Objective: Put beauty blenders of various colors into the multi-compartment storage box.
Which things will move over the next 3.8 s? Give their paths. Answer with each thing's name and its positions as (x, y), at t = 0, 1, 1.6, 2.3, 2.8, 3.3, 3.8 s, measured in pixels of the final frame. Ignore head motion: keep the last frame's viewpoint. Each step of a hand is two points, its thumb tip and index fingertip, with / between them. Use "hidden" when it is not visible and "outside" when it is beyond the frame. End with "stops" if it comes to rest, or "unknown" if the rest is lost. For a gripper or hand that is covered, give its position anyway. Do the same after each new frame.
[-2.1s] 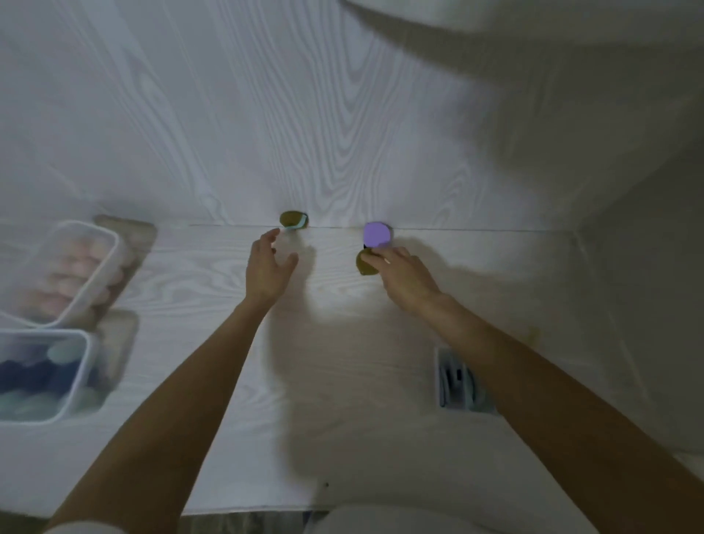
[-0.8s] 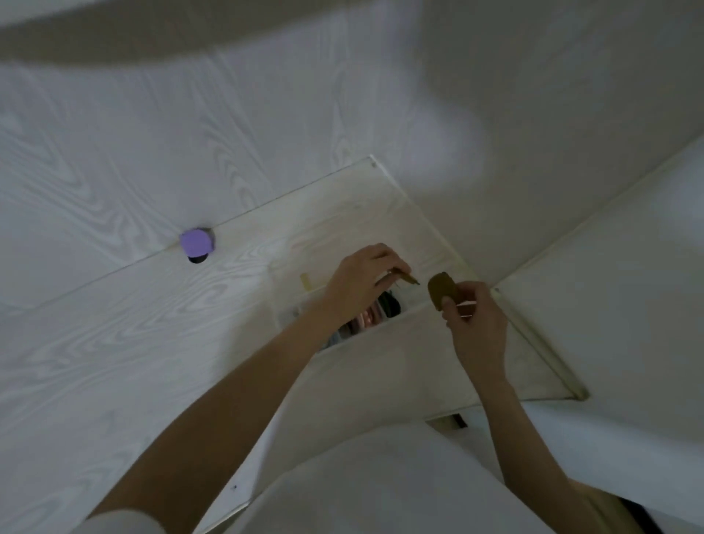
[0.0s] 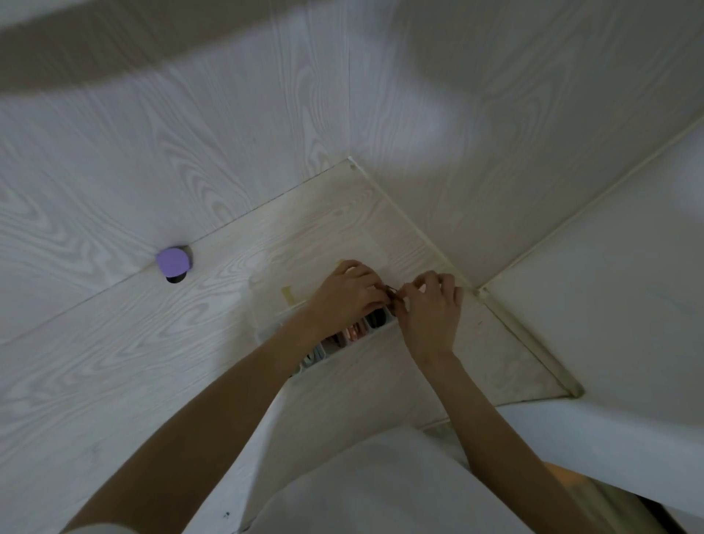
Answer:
purple makeup puff: (173, 261) (177, 260) (301, 257) (315, 271) (325, 280) hidden hidden
clear compartment box with yellow handle: (343, 333) (343, 333) (343, 333) (343, 333) (343, 333) (287, 342) (286, 339)
left hand: (381, 302)/(386, 300) (179, 268)/(159, 263) (293, 254)/(297, 252) (304, 273)/(313, 264) (213, 300)/(205, 287) (140, 348)/(156, 338) (261, 390)/(217, 344)
right hand: (402, 302)/(407, 304) (326, 290)/(326, 277) (319, 288)/(320, 278) (328, 285)/(325, 273) (310, 284)/(313, 256) (307, 319)/(321, 262) (321, 326)/(306, 289)

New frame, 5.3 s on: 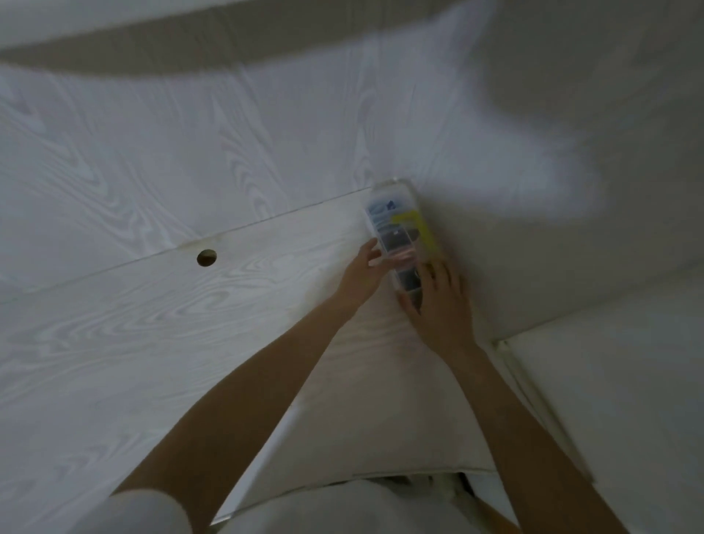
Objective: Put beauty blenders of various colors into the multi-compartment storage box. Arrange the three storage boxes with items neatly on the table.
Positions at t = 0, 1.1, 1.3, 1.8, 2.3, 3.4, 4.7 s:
clear compartment box with yellow handle: (403, 242) (405, 217) stops
clear box of blue and green blenders: outside outside outside outside outside (271, 279) (281, 235)
clear box of pink blenders: outside outside outside outside outside (318, 263) (335, 218)
left hand: (395, 258)/(374, 239) (131, 398)/(138, 383) outside outside outside (280, 327)/(227, 284) (283, 259)/(234, 235)
right hand: (400, 287)/(422, 266) (236, 353)/(228, 344) (67, 436)/(71, 409) outside outside (315, 312)/(324, 281) (332, 255)/(331, 232)

